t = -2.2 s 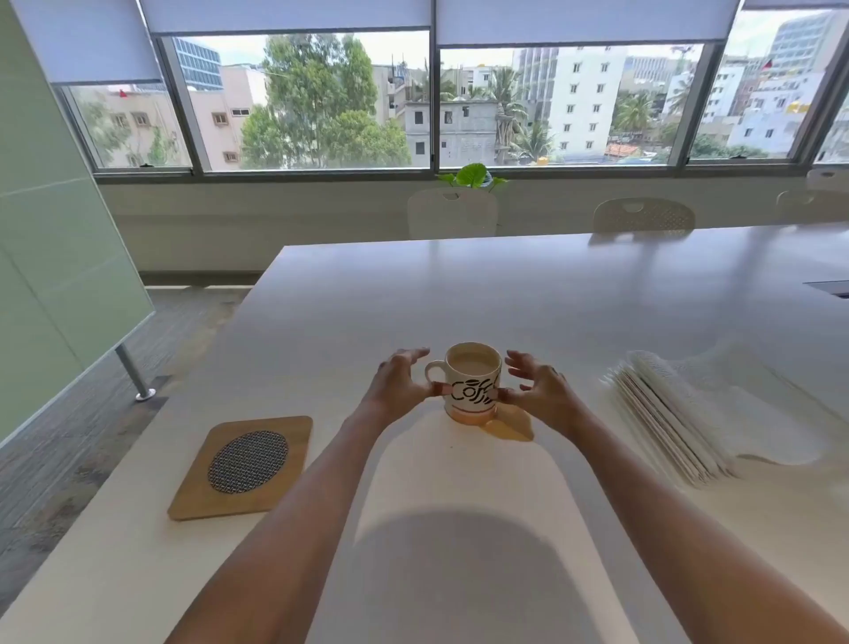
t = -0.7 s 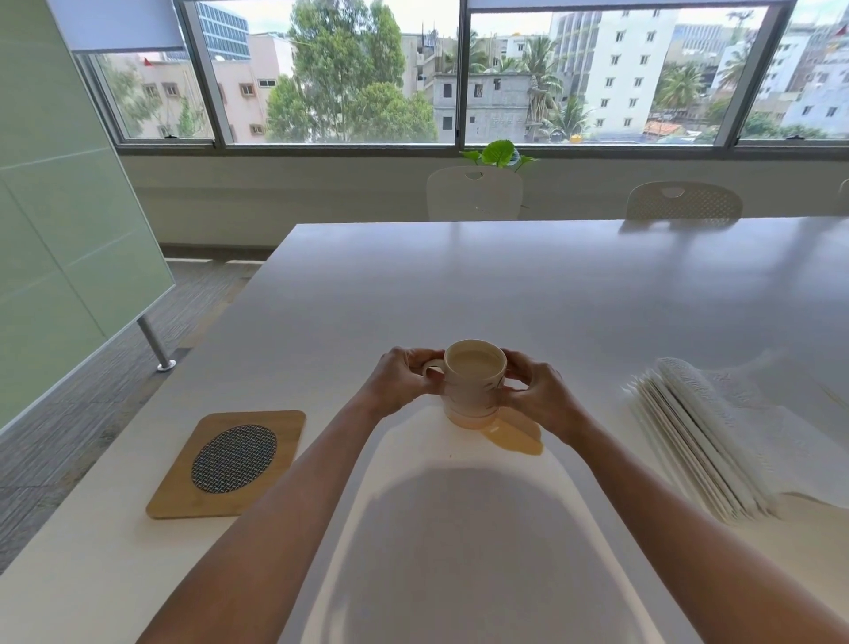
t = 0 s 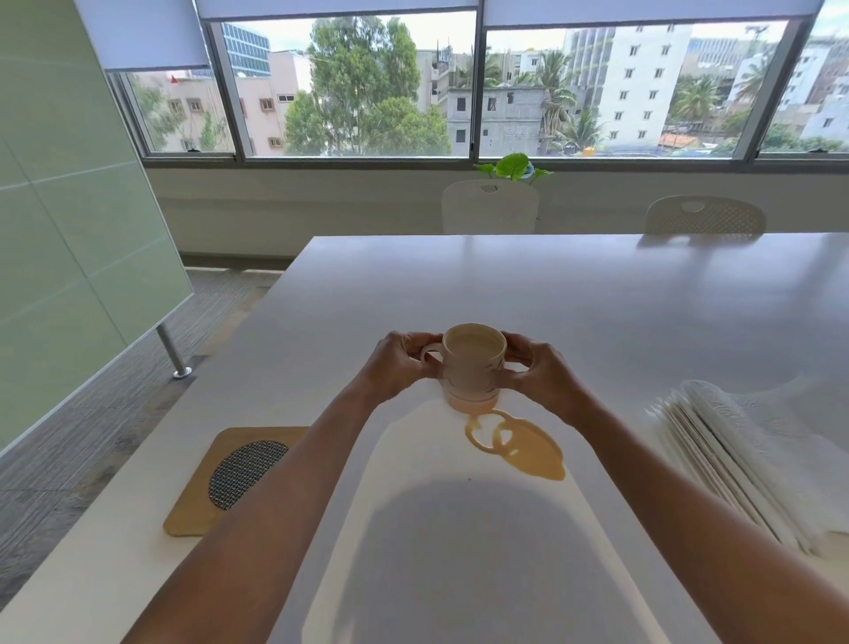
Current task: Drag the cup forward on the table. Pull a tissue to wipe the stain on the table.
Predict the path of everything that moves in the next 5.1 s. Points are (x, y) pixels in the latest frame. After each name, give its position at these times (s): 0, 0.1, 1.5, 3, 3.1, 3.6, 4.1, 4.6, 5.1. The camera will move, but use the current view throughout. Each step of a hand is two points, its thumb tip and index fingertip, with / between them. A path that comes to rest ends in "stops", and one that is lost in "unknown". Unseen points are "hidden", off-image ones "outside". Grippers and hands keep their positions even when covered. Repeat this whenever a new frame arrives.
cream coffee mug with orange base: (472, 367) (469, 363) (414, 344) stops
left hand: (450, 373)/(453, 341) (444, 368)/(447, 335) (395, 351)/(398, 324) (411, 354)/(370, 312) (415, 352)/(371, 310) (483, 375)/(457, 326) (615, 423)/(597, 372) (717, 431)/(702, 397) (728, 432)/(685, 410)
right hand: (482, 385)/(487, 339) (479, 379)/(482, 334) (425, 358)/(424, 321) (440, 360)/(454, 324) (446, 362)/(457, 329) (503, 389)/(508, 363) (638, 414)/(642, 385) (770, 446)/(762, 427) (741, 460)/(756, 451)

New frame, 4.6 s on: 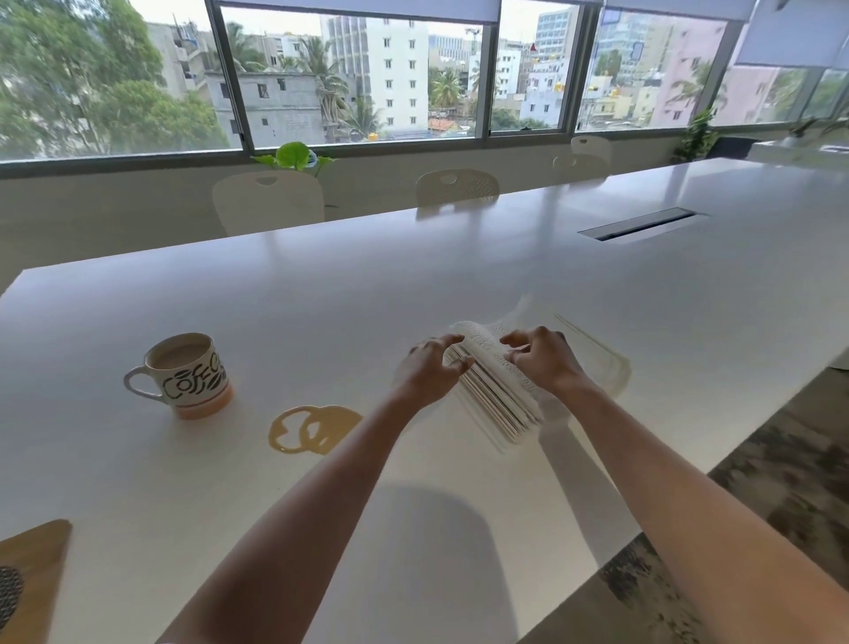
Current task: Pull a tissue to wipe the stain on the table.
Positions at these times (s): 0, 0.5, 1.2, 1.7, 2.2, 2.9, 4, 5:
white paper tissue: hidden hidden (499, 348) (497, 334) (423, 329) (297, 448) (308, 440) (318, 457)
left hand: (471, 358)/(460, 334) (483, 355)/(456, 348) (477, 356)/(475, 338) (487, 298)/(489, 334) (402, 320)/(410, 316) (260, 430)/(251, 438) (218, 462)/(185, 439) (209, 466)/(171, 444)
right hand: (507, 356)/(502, 343) (495, 373)/(505, 362) (520, 348)/(530, 369) (505, 325)/(506, 345) (433, 314)/(428, 311) (310, 412)/(315, 388) (260, 455)/(302, 404) (268, 484)/(299, 413)

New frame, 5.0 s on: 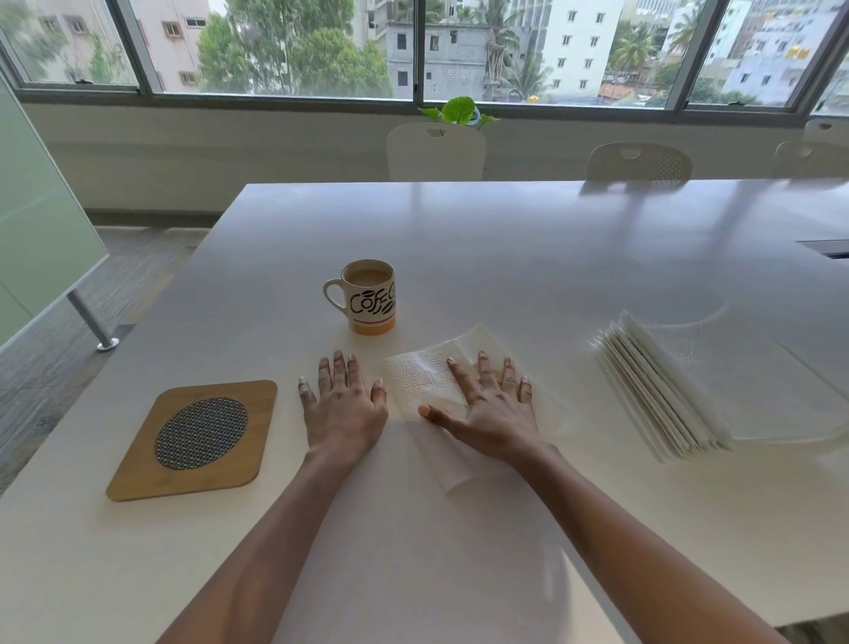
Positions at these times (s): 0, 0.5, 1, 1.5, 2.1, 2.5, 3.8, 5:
white paper tissue: (467, 401) (466, 391) (469, 373) (478, 361) (507, 353) (490, 350) (480, 395) (502, 380)
right hand: (425, 409)/(454, 356) (439, 393)/(451, 363) (480, 379)/(453, 361) (498, 341)/(469, 337) (511, 325)/(503, 306) (501, 342)/(484, 332) (498, 389)/(467, 386) (495, 400)/(492, 374)

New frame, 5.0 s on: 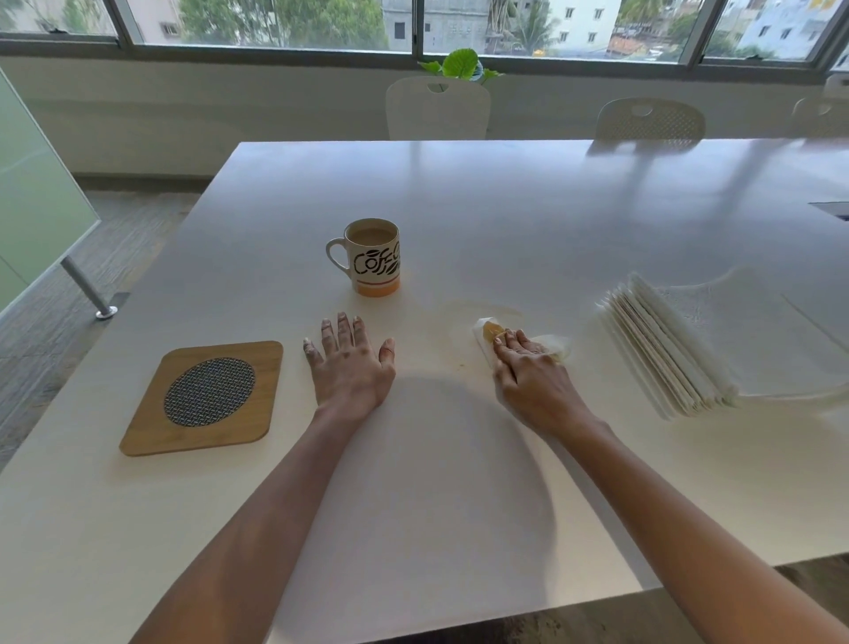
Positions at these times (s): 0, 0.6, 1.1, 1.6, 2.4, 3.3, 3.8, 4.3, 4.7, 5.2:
white paper tissue: (509, 340) (449, 335) (461, 304) (508, 317) (490, 346) (502, 337) (451, 373) (425, 326) (473, 309) (498, 347)
right hand: (502, 360)/(499, 334) (451, 359)/(430, 328) (463, 323)/(447, 297) (507, 334)/(495, 324) (480, 374)/(475, 333) (518, 344)/(500, 337) (458, 378)/(439, 360) (448, 329)/(417, 309) (479, 308)/(474, 307) (509, 343)/(504, 352)

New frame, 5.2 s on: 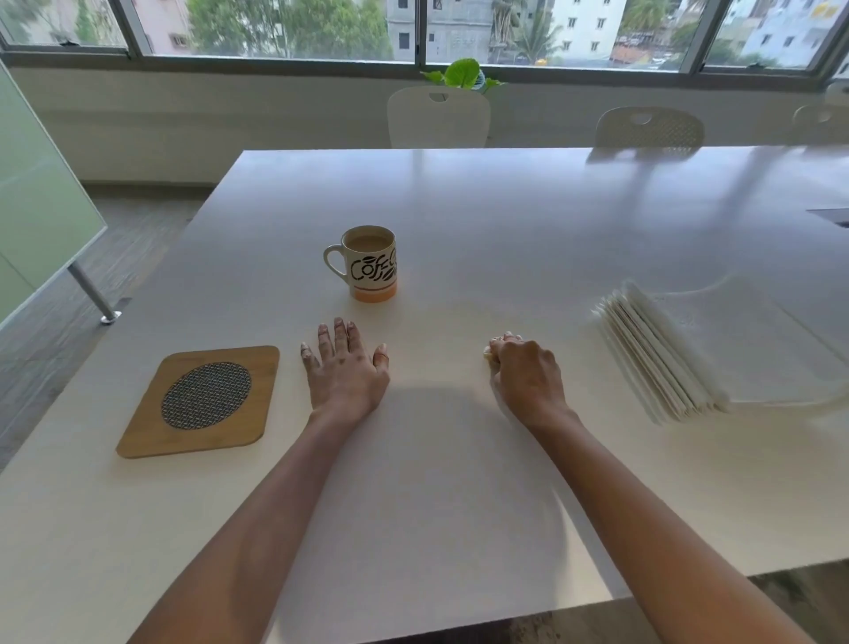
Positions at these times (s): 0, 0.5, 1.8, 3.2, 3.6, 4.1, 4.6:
white paper tissue: (492, 353) (455, 392) (479, 311) (491, 373) (508, 354) (484, 300) (409, 314)
left hand: (377, 345)/(345, 320) (377, 346)/(345, 321) (377, 346)/(345, 319) (369, 346)/(345, 319) (370, 347)/(345, 319) (370, 347)/(345, 319) (368, 341)/(332, 309)
right hand: (503, 349)/(498, 358) (466, 396)/(452, 382) (489, 314)/(481, 309) (488, 378)/(484, 375) (510, 364)/(501, 354) (489, 302)/(483, 299) (421, 316)/(411, 315)

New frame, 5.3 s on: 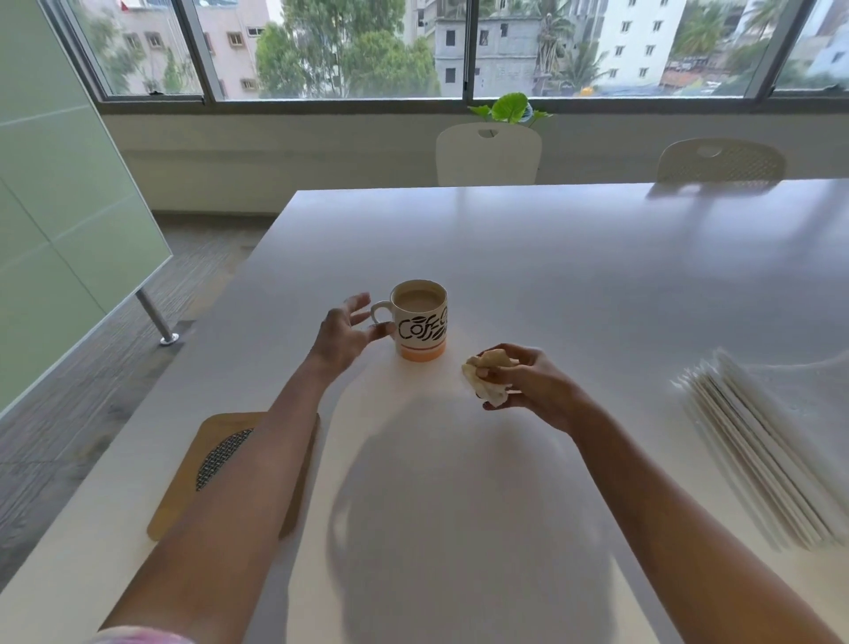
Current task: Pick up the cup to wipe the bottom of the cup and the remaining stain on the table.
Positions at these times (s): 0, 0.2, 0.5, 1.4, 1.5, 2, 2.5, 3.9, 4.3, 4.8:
cream coffee mug with orange base: (419, 320) (418, 319) (418, 319) (415, 314) (413, 306) (409, 286) (395, 271) (398, 268) (392, 269) (389, 267)
white paper tissue: (488, 376) (491, 369) (491, 371) (493, 370) (494, 369) (488, 366) (452, 318) (405, 355) (427, 364) (457, 323)
left hand: (395, 328)/(370, 300) (398, 332)/(386, 318) (402, 331)/(388, 324) (400, 325)/(399, 318) (398, 318)/(399, 309) (397, 294)/(389, 293) (385, 278)/(378, 277) (385, 271)/(379, 270) (379, 273)/(370, 275) (376, 273)/(361, 276)
right hand: (478, 375)/(473, 368) (479, 374)/(474, 361) (482, 376)/(477, 360) (487, 373)/(480, 357) (487, 373)/(480, 357) (491, 349)/(477, 351) (462, 327)/(450, 312) (427, 351)/(400, 354) (441, 353)/(418, 365) (451, 311)/(443, 311)

